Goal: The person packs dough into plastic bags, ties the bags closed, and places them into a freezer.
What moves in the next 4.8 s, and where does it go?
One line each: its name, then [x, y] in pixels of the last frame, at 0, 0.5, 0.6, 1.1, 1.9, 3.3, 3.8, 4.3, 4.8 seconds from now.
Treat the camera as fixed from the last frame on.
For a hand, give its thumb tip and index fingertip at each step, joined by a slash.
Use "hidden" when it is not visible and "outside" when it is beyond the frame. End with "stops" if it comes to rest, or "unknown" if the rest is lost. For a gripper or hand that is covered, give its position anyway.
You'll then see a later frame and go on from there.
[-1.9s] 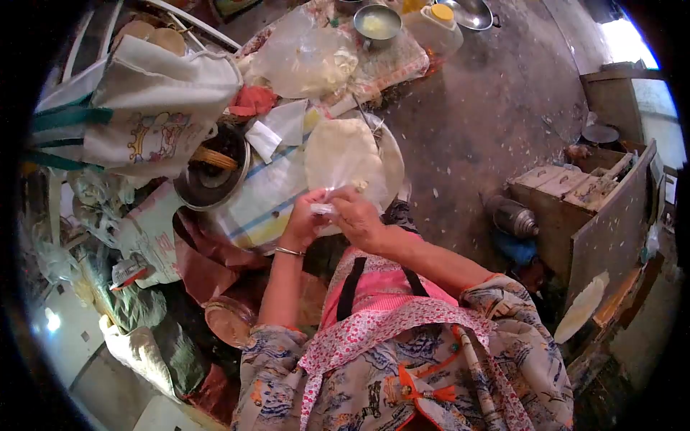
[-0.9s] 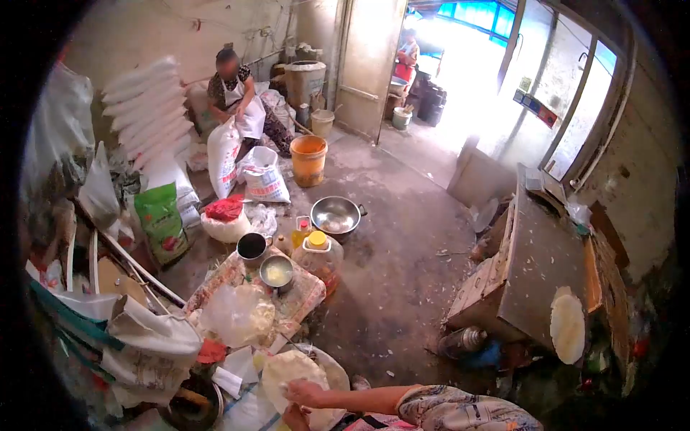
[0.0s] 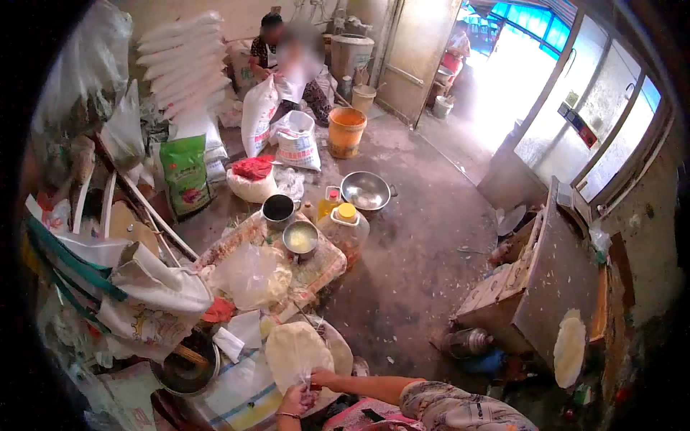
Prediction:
left hand: [305, 384]/[315, 388] [304, 380]/[311, 387] [298, 379]/[303, 384] [292, 377]/[290, 375] [276, 374]/[275, 375] [299, 354]/[304, 359] [301, 353]/[303, 357] [302, 365]/[303, 362] [301, 360]/[300, 359]
right hand: [302, 380]/[304, 385] [314, 383]/[315, 379] [313, 381]/[318, 380] [310, 376]/[320, 377] [327, 360]/[335, 358] [309, 368]/[307, 358] [305, 360]/[306, 360] [308, 357]/[310, 356] [305, 364]/[306, 363]

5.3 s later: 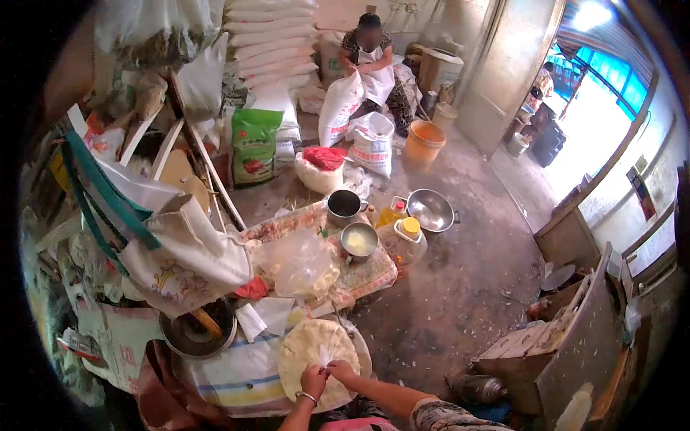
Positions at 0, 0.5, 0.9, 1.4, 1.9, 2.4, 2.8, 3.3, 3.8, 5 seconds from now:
clear plastic bag of dough: [319, 360] [317, 360] [318, 361] [320, 361] [316, 361] [306, 364] stops
left hand: [329, 371]/[323, 371] [322, 376]/[315, 376] [313, 375]/[312, 376] [333, 371]/[323, 368] [309, 361]/[301, 364] [295, 365]/[289, 360] outside outside [382, 418]/[378, 422] [496, 226]/[496, 227]
right hand: [327, 370]/[326, 371] [333, 369]/[330, 364] [356, 373]/[354, 367] [432, 426]/[432, 424] outside outside outside [472, 415]/[471, 416] [474, 423]/[474, 426] [530, 314]/[530, 315]

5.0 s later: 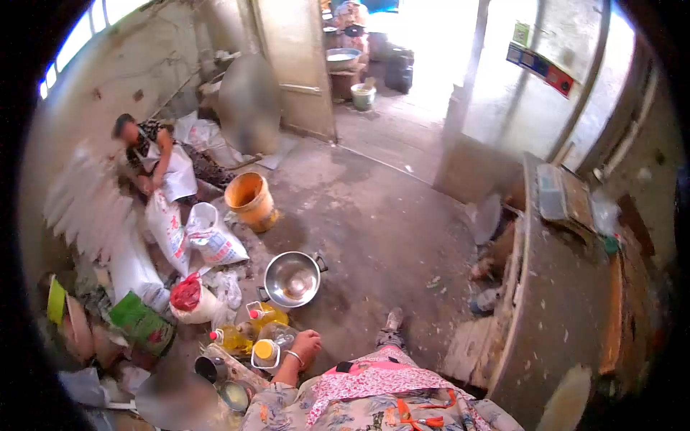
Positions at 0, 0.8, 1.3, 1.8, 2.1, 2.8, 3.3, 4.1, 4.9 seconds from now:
clear plastic bag of dough: outside outside outside outside outside outside [266, 400] [328, 235] [270, 179]
left hand: [317, 340]/[319, 339] [322, 404]/[321, 407] outside outside outside outside outside [327, 196]/[322, 194] [259, 126]/[256, 128]
right hand: [435, 375]/[436, 376] [405, 286]/[408, 285] [318, 323]/[315, 322] [339, 361]/[342, 362] [345, 405]/[347, 405] [356, 421]/[359, 421] outside/[251, 418] [324, 218]/[326, 209] [260, 141]/[261, 145]

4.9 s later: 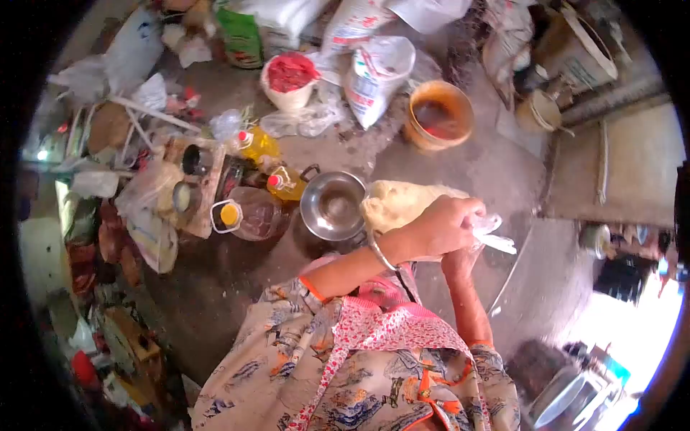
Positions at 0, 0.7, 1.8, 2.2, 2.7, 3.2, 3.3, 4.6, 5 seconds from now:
clear plastic bag of dough: [410, 213] [401, 104] [252, 1] outside outside outside outside outside [151, 35]
left hand: [478, 237]/[481, 218] [445, 129]/[409, 83] [274, 18]/[263, 17] [240, 33]/[243, 34] [222, 26]/[232, 29] outside/[240, 4] outside [174, 29]/[185, 32] [137, 77]/[145, 77]
right hand: [458, 219]/[456, 214] [426, 131]/[418, 123] [263, 8]/[249, 4] [280, 6]/[269, 2] [310, 20]/[299, 10] [313, 17]/[316, 20] [309, 13]/[311, 19] [255, 41]/[253, 47] [256, 61]/[258, 65]

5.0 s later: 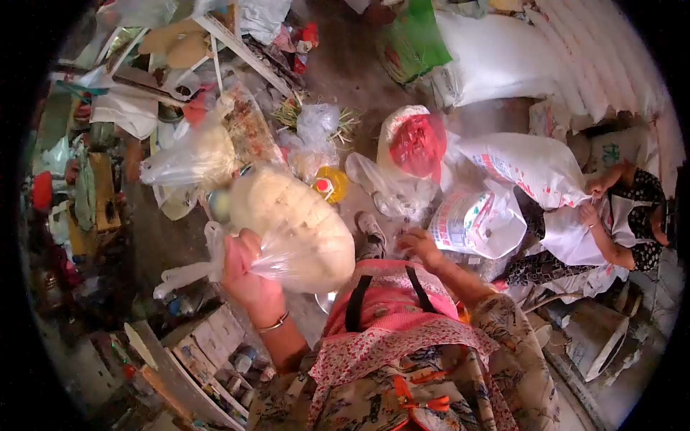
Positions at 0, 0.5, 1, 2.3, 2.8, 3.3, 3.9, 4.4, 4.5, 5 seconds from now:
clear plastic bag of dough: [291, 230] [243, 198] [217, 101] outside outside outside outside hidden hidden outside
left hand: [225, 244]/[244, 269] [187, 199]/[199, 225] [175, 101]/[178, 123] outside outside outside unknown
right hand: [406, 240]/[403, 243] [472, 269]/[469, 273] [448, 161]/[448, 169] outside outside outside outside outside outside outside

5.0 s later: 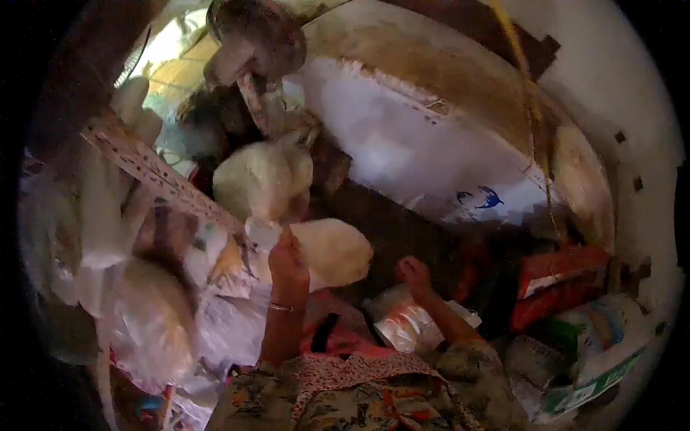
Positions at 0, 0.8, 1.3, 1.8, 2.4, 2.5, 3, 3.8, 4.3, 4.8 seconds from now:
clear plastic bag of dough: [323, 253] [323, 167] [325, 156] [353, 135] [352, 121] [352, 114] [382, 42] [422, 24] [398, 58] [386, 79]
stained chest freezer lid: [437, 73] [437, 73] [437, 73] [437, 73] [402, 66] [405, 55] [453, 34] [510, 24] [511, 22] [520, 33]
left hand: [287, 228]/[292, 243] [306, 165]/[313, 166] [295, 150]/[293, 148] [325, 128]/[328, 129] [331, 114]/[332, 117] [332, 107]/[332, 108] [349, 20]/[352, 21] outside [389, 39]/[390, 38] [374, 74]/[373, 76]
right hand: [401, 265]/[398, 267] [368, 124]/[365, 127] [369, 107]/[369, 109] [379, 113]/[379, 114] [389, 91]/[381, 95] [396, 75]/[386, 79] [430, 8]/[422, 20] outside outside outside

